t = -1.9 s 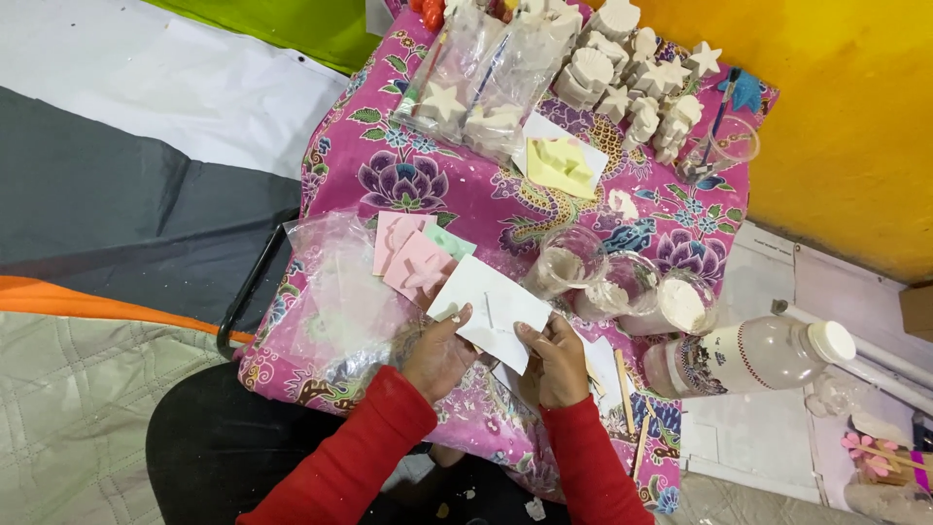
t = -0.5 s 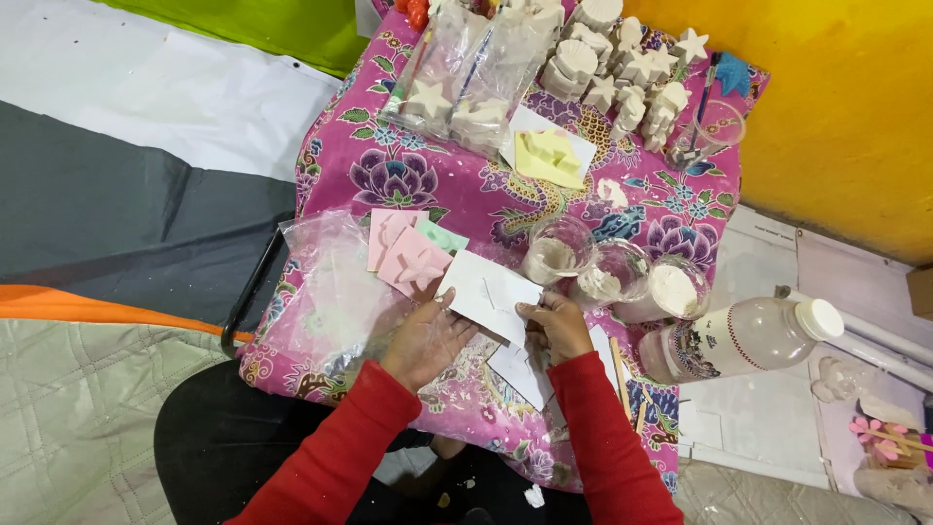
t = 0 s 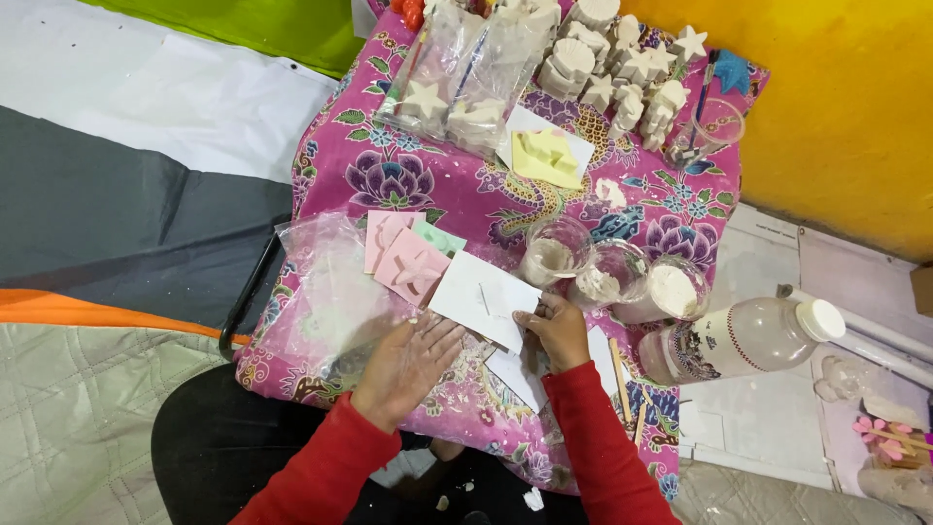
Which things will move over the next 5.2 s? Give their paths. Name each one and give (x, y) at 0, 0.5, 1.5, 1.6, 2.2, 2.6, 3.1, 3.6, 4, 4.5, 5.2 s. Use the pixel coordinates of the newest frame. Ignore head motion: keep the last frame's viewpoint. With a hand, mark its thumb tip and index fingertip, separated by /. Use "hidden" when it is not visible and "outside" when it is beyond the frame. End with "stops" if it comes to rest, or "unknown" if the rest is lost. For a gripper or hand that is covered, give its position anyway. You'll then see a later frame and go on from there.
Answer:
white paper card: (485, 300) (489, 310) (488, 296) (487, 295) (489, 293) (489, 293) (493, 298) (491, 279) (525, 284) (515, 269) (514, 266)
left hand: (420, 317)/(433, 318) (453, 339)/(449, 307) (477, 337)/(482, 306) (477, 336)/(481, 306) (466, 336)/(480, 304) (462, 337)/(480, 299) (461, 323)/(477, 302) (448, 304)/(451, 281) (451, 319)/(465, 298) (465, 336)/(476, 316) (466, 342)/(476, 326)
right hand: (516, 318)/(528, 297) (527, 329)/(547, 297) (521, 317)/(495, 299) (505, 328)/(493, 301) (478, 342)/(486, 305) (477, 343)/(487, 305) (505, 345)/(497, 308) (535, 309)/(525, 290) (540, 300)/(533, 284) (551, 294)/(545, 280) (544, 293)/(540, 278)

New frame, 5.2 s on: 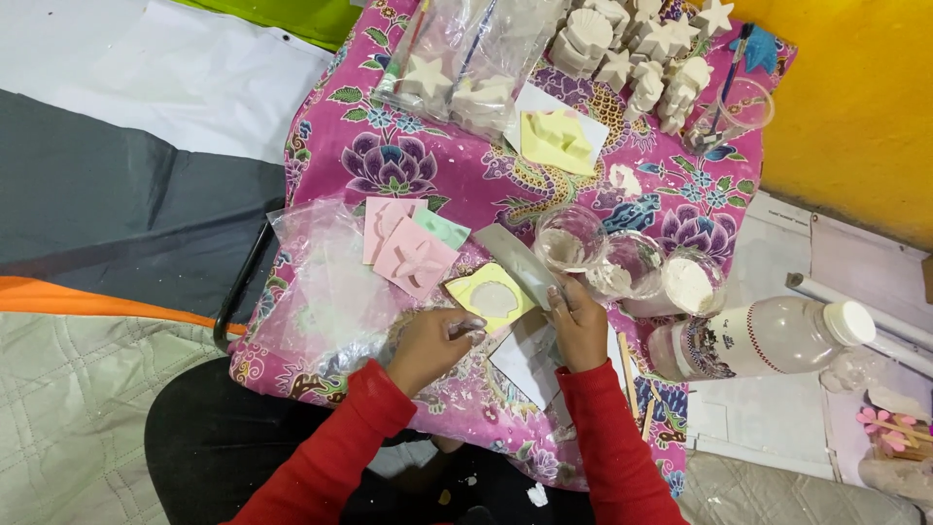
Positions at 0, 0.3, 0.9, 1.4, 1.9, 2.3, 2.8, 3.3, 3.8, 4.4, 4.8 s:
white paper card: (520, 262) (522, 263) (521, 265) (519, 266) (519, 262) (511, 253) (487, 269) (468, 260) (463, 271) (575, 394) (550, 410)
yellow silicone mold filled with plaster: (491, 298) (489, 298) (491, 303) (493, 305) (492, 306) (495, 313) (493, 322) (493, 322) (493, 322) (497, 316) (499, 316)
left hand: (469, 342)/(479, 325) (466, 337)/(470, 319) (471, 340)/(475, 329) (473, 347)/(478, 336) (459, 323)/(459, 295) (457, 320)/(456, 300) (464, 333)/(457, 315) (464, 323)/(450, 318) (428, 294)/(435, 320) (455, 334)/(452, 299) (470, 328)/(465, 307)
right hand: (551, 291)/(547, 275) (553, 290)/(548, 274) (553, 291)/(549, 276) (547, 292)/(549, 281) (557, 292)/(563, 295) (541, 307)/(548, 290) (524, 304)/(499, 266) (555, 325)/(547, 290) (545, 330)/(546, 311) (610, 409)/(628, 357) (543, 341)/(544, 321)

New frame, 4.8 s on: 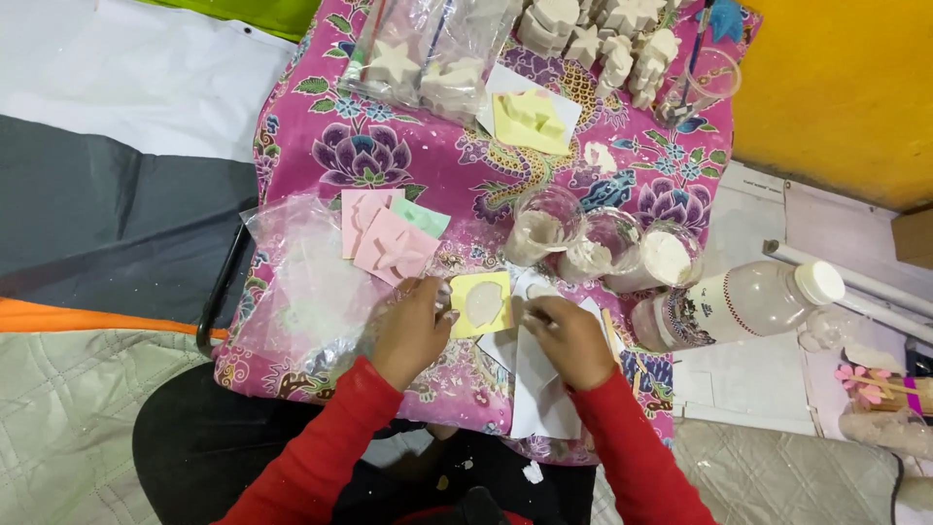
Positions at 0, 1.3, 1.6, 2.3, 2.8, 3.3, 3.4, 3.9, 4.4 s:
right hand: (526, 325)/(527, 306) (510, 293)/(517, 289) (511, 293)/(520, 287) (508, 297)/(513, 290) (506, 300)/(509, 287) (510, 288)/(513, 279) (507, 289)/(511, 281) (504, 308)/(507, 300) (505, 294)/(505, 284)

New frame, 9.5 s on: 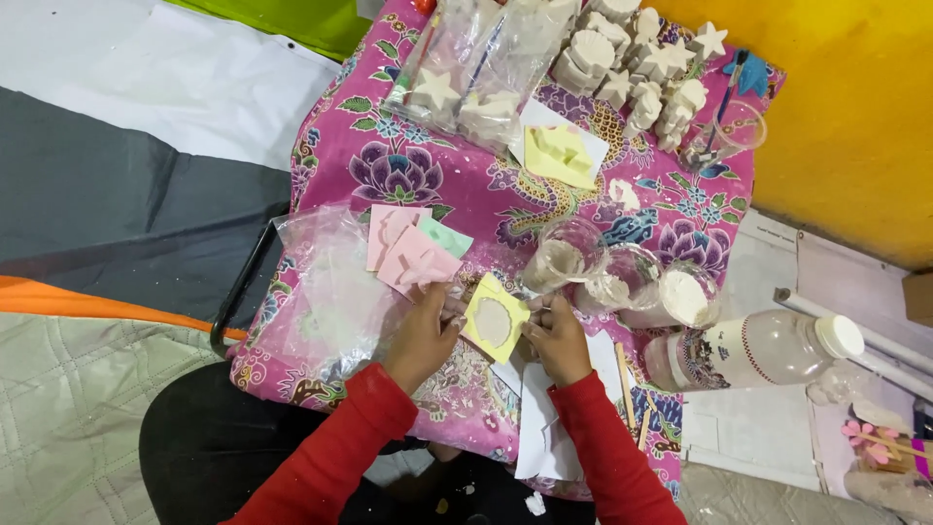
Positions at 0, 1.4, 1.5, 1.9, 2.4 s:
left hand: (459, 321)/(455, 296) (467, 319)/(465, 314) (466, 323)/(460, 315) (479, 307)/(469, 296) (467, 324)/(457, 319)

